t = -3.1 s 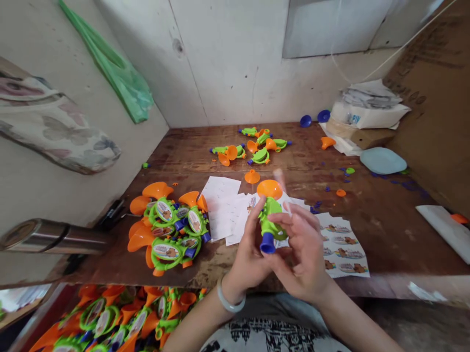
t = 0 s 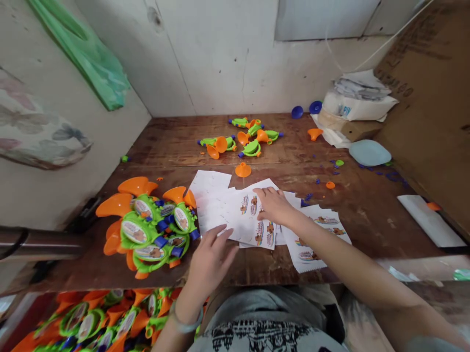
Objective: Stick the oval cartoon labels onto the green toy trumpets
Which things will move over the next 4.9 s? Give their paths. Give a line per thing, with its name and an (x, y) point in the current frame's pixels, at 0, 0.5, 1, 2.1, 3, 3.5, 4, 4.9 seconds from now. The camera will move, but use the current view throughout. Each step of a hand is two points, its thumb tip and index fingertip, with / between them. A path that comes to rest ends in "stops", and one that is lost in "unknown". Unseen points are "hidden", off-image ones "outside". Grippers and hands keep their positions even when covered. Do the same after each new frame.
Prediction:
green toy trumpet with orange bell: (251, 149) (251, 149) (251, 149) (251, 149) (251, 149) (261, 143) (249, 214) (259, 220)
white sheet of oval cartoon labels: (253, 217) (254, 209) (238, 217) (235, 216) (239, 205) stops
oval cartoon label: hidden hidden hidden hidden hidden (271, 98) (252, 218) (267, 226)
oval cartoon label: hidden hidden hidden hidden (287, 105) (282, 92) (317, 182) (330, 175)
left hand: (232, 244)/(234, 232) (235, 230)/(233, 211) (247, 222)/(241, 212) (239, 218)/(233, 207) (233, 210)/(215, 191) (246, 203)/(235, 184) unknown
right hand: (260, 217)/(252, 194) (270, 188)/(273, 175) (258, 221)/(257, 211) (265, 225)/(270, 209) (272, 138)/(288, 110) (266, 131)/(267, 109) (260, 238)/(272, 213) (282, 221)/(336, 193)

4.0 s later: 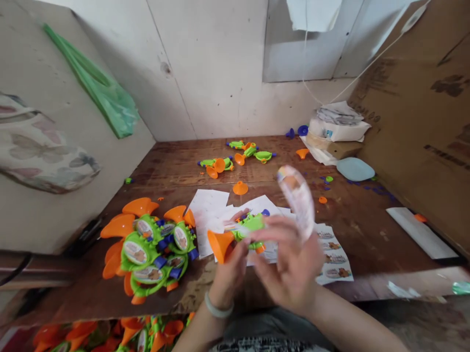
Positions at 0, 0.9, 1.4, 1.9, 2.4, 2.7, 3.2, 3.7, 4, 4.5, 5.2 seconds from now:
green toy trumpet with orange bell: (246, 230) (256, 237) (255, 235) (252, 235) (249, 237) (266, 216) (254, 232) (252, 236) (250, 237) (244, 237) (201, 221)
white sheet of oval cartoon labels: (246, 215) (246, 215) (246, 215) (246, 215) (246, 215) (246, 215) (246, 215) (246, 215) (246, 215) (246, 215) (244, 229)
oval cartoon label: (246, 232) (261, 240) (259, 239) (258, 238) (254, 243) (267, 222) hidden hidden hidden hidden hidden
oval cartoon label: (297, 198) (309, 193) (311, 194) (296, 183) (296, 179) (312, 177) (254, 232) (255, 241) (254, 242) (251, 241) hidden
right hand: (255, 251)/(261, 226) (275, 235)/(315, 208) (274, 234)/(314, 210) (271, 226)/(302, 196) (263, 224)/(292, 190) (283, 213)/(317, 190) (273, 244)/(271, 229) (267, 230)/(272, 232) (265, 230)/(269, 232) (260, 226)/(262, 228) (259, 227)/(265, 216)

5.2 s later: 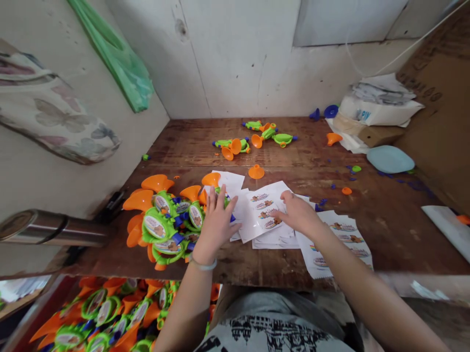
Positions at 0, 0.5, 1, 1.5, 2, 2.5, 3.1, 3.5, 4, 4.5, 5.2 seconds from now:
white sheet of oval cartoon labels: (258, 212) (261, 212) (281, 240) (287, 242) (285, 257) (281, 266) (277, 251) (279, 227) (279, 237) (278, 226) (283, 222)
left hand: (234, 220)/(236, 198) (248, 227)/(248, 196) (277, 208)/(278, 192) (284, 213)/(278, 199) (291, 218)/(287, 204) (288, 220)/(286, 207) (278, 209)/(271, 194) (281, 214)/(282, 200) (282, 212)/(280, 195) (275, 207)/(275, 191) (285, 208)/(281, 192)
right hand: (274, 212)/(281, 201) (274, 212)/(272, 198) (286, 217)/(284, 206) (298, 221)/(289, 223) (292, 223)/(290, 220) (291, 225)/(284, 221) (292, 254)/(286, 263) (298, 234)/(298, 214) (302, 238)/(314, 223) (301, 227)/(296, 223) (300, 231)/(292, 224)

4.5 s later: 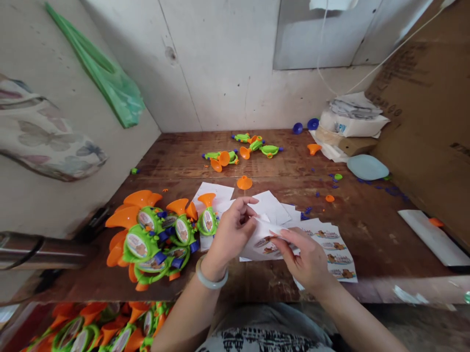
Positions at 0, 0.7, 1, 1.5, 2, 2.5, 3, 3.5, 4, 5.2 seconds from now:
green toy trumpet with orange bell: (255, 146) (255, 146) (255, 146) (255, 146) (254, 149) (255, 201) (243, 211) (245, 218) (244, 218) (245, 213)
white sheet of oval cartoon labels: (261, 238) (265, 234) (265, 250) (257, 233) (256, 242) stops
oval cartoon label: hidden hidden hidden (268, 127) (259, 130) (275, 161) (258, 222) (244, 223) (242, 222) hidden
oval cartoon label: hidden hidden hidden (275, 116) (272, 110) (308, 147) (299, 162) (281, 169) (276, 171) (256, 177)
left hand: (257, 220)/(257, 203) (265, 220)/(261, 204) (256, 209)/(259, 197) (256, 214)/(264, 206) (250, 212)/(255, 203) (249, 215)/(240, 195) (230, 217)/(231, 194) (245, 238)/(234, 203) (242, 229)/(232, 204) (254, 233)/(232, 202)
right hand: (279, 239)/(272, 236) (280, 242)/(270, 236) (295, 267)/(278, 270) (262, 145)/(275, 121) (254, 137)/(271, 116) (266, 196)/(295, 163) (272, 210)/(309, 171) (257, 216)/(287, 180) (254, 215)/(279, 184) (240, 228)/(257, 194)

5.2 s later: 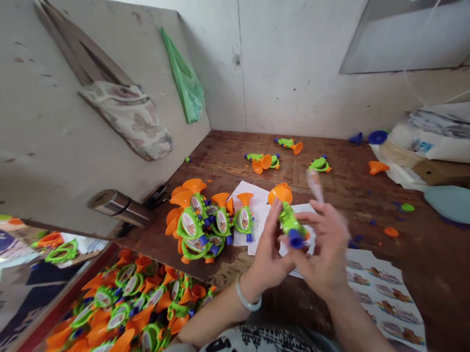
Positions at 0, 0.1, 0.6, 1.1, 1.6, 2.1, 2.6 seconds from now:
green toy trumpet with orange bell: (289, 220) (278, 223) (281, 225) (281, 226) (279, 227) (261, 223) (162, 228)
oval cartoon label: (316, 188) (288, 200) (286, 234) (287, 233) (285, 231) (266, 227) hidden
left hand: (302, 244)/(280, 207) (293, 239)/(274, 204) (288, 247)/(276, 208) (288, 246)/(277, 209) (284, 238)/(278, 211) (254, 226)/(248, 206) (146, 217)/(156, 214)
right hand: (287, 235)/(316, 205) (285, 248)/(303, 216) (295, 229)/(299, 226) (294, 229)/(299, 225) (293, 225)/(293, 222) (293, 213)/(307, 192) (229, 215)/(237, 192)

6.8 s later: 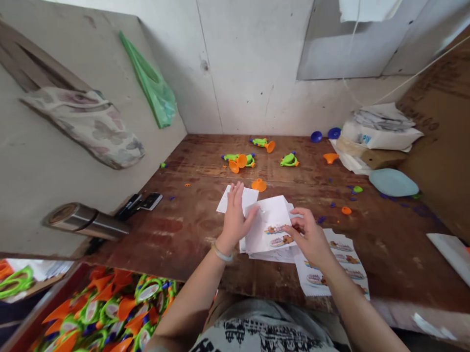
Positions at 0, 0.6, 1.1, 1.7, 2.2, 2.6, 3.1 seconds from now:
green toy trumpet with orange bell: (233, 158) (233, 158) (233, 158) (233, 158) (231, 158) (248, 169) (263, 232)
green toy trumpet with orange bell: (250, 160) (250, 160) (250, 160) (250, 160) (250, 160) (260, 175) (254, 176)
white sheet of oval cartoon labels: (269, 226) (257, 213) (242, 227) (242, 224) (241, 202) stops
oval cartoon label: (275, 230) (273, 212) (270, 195) hidden hidden hidden (302, 171)
oval cartoon label: (281, 241) (272, 240) (264, 239) (262, 241) (271, 216) (277, 197) (285, 173)
left hand: (257, 206)/(245, 186) (250, 206)/(252, 198) (237, 199)/(236, 193) (240, 202)/(240, 197) (247, 174)/(242, 161) (250, 170)/(251, 169) (222, 240)/(245, 210)
right hand: (285, 224)/(289, 215) (280, 228)/(268, 229) (275, 232)/(283, 203) (279, 238)/(274, 224) unknown

